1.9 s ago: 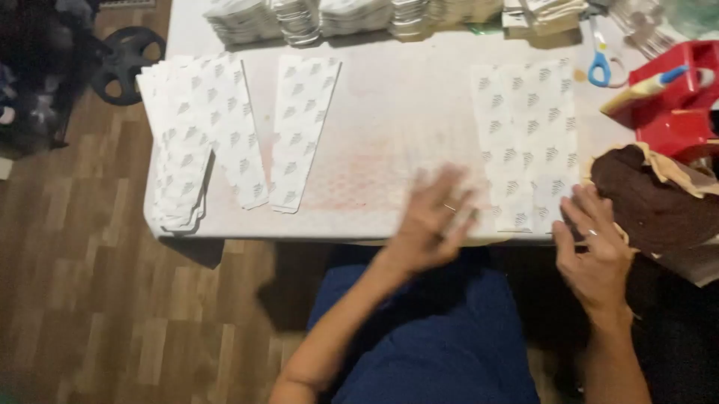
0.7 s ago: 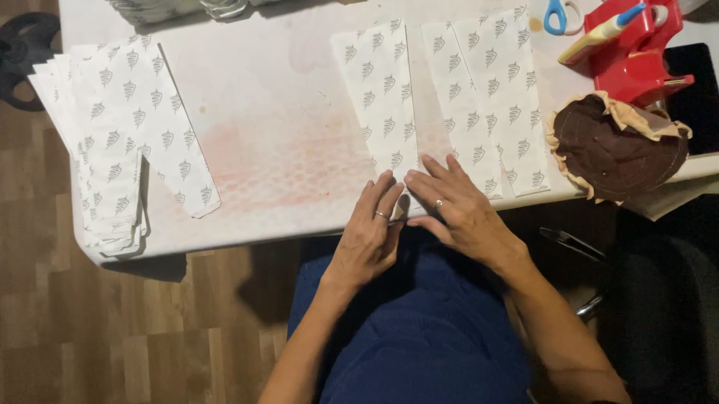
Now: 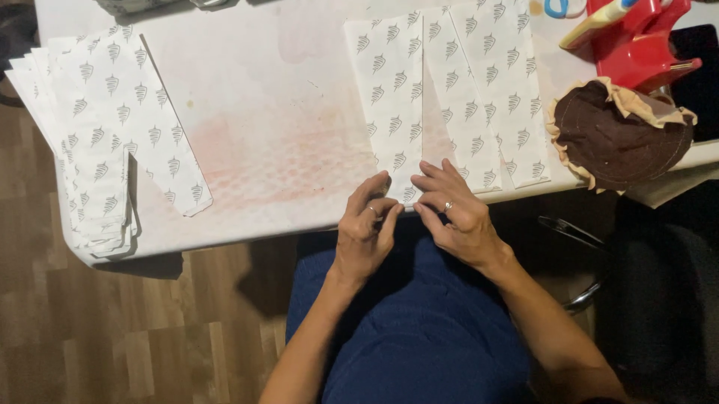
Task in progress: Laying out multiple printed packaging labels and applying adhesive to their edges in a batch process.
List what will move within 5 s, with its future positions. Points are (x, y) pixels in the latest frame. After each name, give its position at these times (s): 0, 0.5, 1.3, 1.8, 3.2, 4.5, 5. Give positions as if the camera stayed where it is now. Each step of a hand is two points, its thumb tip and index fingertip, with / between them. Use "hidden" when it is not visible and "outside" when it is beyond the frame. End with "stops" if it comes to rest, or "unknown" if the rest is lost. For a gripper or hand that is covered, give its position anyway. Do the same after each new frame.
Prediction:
printed paper cone sleeve: (391, 103) (393, 102) (423, 97) (430, 101) stops
printed paper cone sleeve: (155, 123) (155, 123) (155, 123) (157, 117) (386, 104) (385, 111) (385, 111)
left hand: (402, 205)/(395, 204) (394, 203)/(405, 181) (443, 196)/(449, 172) (256, 171)/(187, 159) (398, 212)/(392, 194) (220, 182)/(217, 169) (99, 182)/(100, 185)
right hand: (410, 204)/(418, 204) (438, 198)/(431, 197) (478, 190)/(483, 170) (454, 193)/(458, 173) (401, 212)/(403, 196) (410, 200)/(405, 201) (411, 202)/(403, 202)

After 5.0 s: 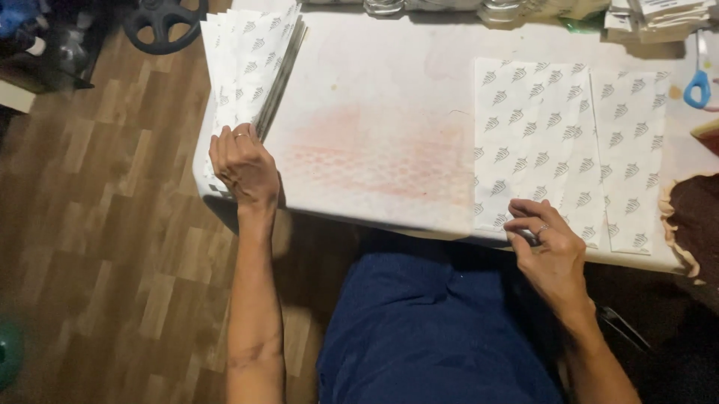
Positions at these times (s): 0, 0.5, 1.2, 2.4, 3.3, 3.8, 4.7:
printed paper cone sleeve: (258, 79) (413, 95) (475, 121) (471, 133) stops
printed paper cone sleeve: hidden hidden (418, 113) (418, 113) (418, 113) (418, 113) (416, 130)
left hand: (246, 128)/(246, 131) (409, 162)/(411, 161) (462, 194)/(464, 184) (451, 230)/(456, 212) (451, 217)/(448, 213) (448, 219)/(450, 212) (418, 217)/(411, 191)
right hand: (514, 230)/(506, 227) (510, 233)/(507, 229) (509, 222)/(499, 217) (460, 227)/(467, 221) (470, 224)/(473, 224) (456, 219)/(456, 210) (454, 223)/(457, 213)

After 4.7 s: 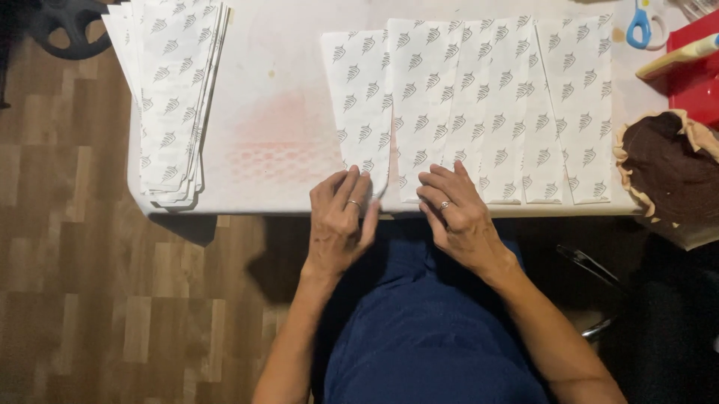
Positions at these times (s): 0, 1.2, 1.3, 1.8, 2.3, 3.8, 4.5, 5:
left hand: (378, 201)/(367, 175) (369, 170)/(366, 151) (383, 168)/(379, 140) (395, 159)/(388, 133) (372, 211)/(368, 196) (360, 191)/(369, 183) (398, 193)/(392, 164) (219, 138)/(171, 121)
right hand: (416, 202)/(418, 190) (417, 203)/(418, 188) (417, 202)/(416, 186) (416, 202)/(412, 184) (381, 209)/(380, 193) (390, 195)/(384, 187) (423, 198)/(423, 178) (390, 204)/(386, 183)

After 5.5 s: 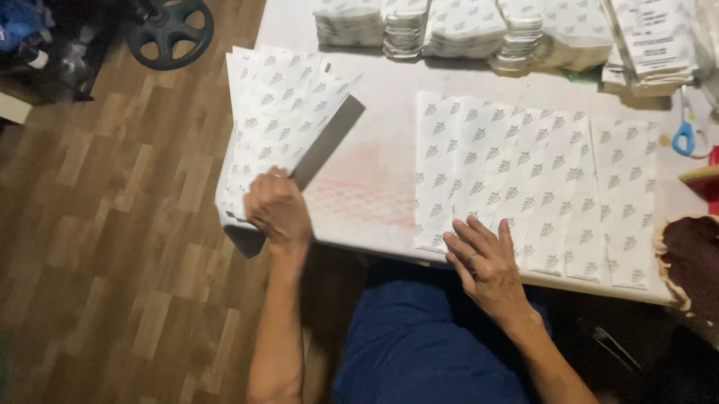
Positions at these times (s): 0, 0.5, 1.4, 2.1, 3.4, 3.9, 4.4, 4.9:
printed paper cone sleeve: (303, 123) (416, 138) (410, 146) (407, 151) (406, 159) stops
printed paper cone sleeve: hidden (278, 115) (278, 115) (278, 115) (291, 119) (358, 136) (365, 137) (362, 143)
left hand: (279, 181)/(283, 182) (402, 207)/(402, 184) (398, 244)/(397, 217) (390, 236)/(386, 233) (279, 174)/(278, 169) (373, 209)/(364, 188) (364, 215)/(358, 191) (355, 240)/(352, 220)
right hand: (444, 253)/(441, 235) (448, 257)/(443, 236) (397, 243)/(398, 228) (398, 241)/(405, 242) (401, 245)/(404, 243) (401, 242)/(397, 226) (403, 242)/(396, 225) (352, 239)/(355, 223)

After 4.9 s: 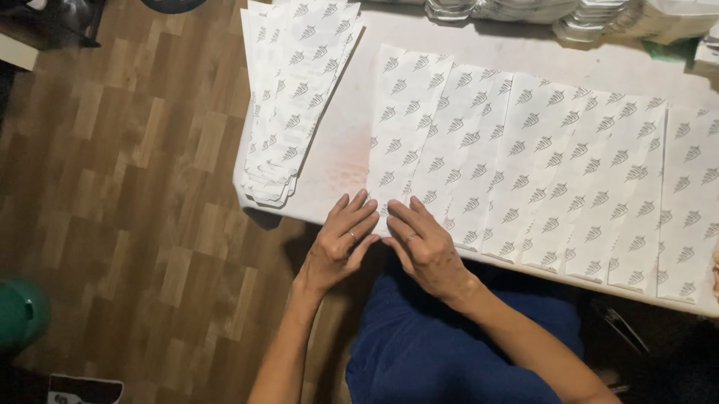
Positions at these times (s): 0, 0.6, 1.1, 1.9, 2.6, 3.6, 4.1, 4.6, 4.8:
printed paper cone sleeve: (308, 83) (308, 83) (308, 83) (308, 83) (311, 87) (364, 118) (360, 122) stops
left hand: (384, 235)/(382, 214) (379, 232)/(378, 224) (379, 229)/(375, 228) (371, 225)/(376, 219) (289, 151)/(289, 147) (354, 205)/(349, 193) (339, 225)/(338, 206) (334, 222)/(334, 216) (336, 215)/(332, 212)
right hand: (381, 234)/(385, 218) (385, 231)/(393, 230) (386, 233)/(394, 232) (395, 231)/(396, 229) (395, 231)/(393, 222) (394, 231)/(387, 216) (339, 226)/(343, 210) (344, 225)/(349, 221) (343, 218)/(350, 218)

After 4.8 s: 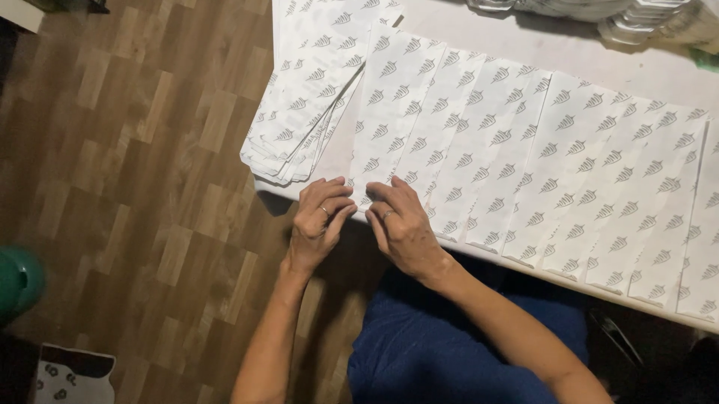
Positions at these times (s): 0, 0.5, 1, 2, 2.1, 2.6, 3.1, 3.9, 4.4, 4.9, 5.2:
left hand: (357, 206)/(353, 202) (351, 202)/(353, 196) (355, 207)/(364, 202) (708, 281)/outside (712, 282)/outside (714, 283)/outside (718, 277)/outside (704, 318)/(716, 301) (686, 317)/(710, 299) stops
right hand: (364, 210)/(371, 210) (374, 213)/(374, 208) (402, 223)/(399, 206) outside outside outside outside outside outside outside outside

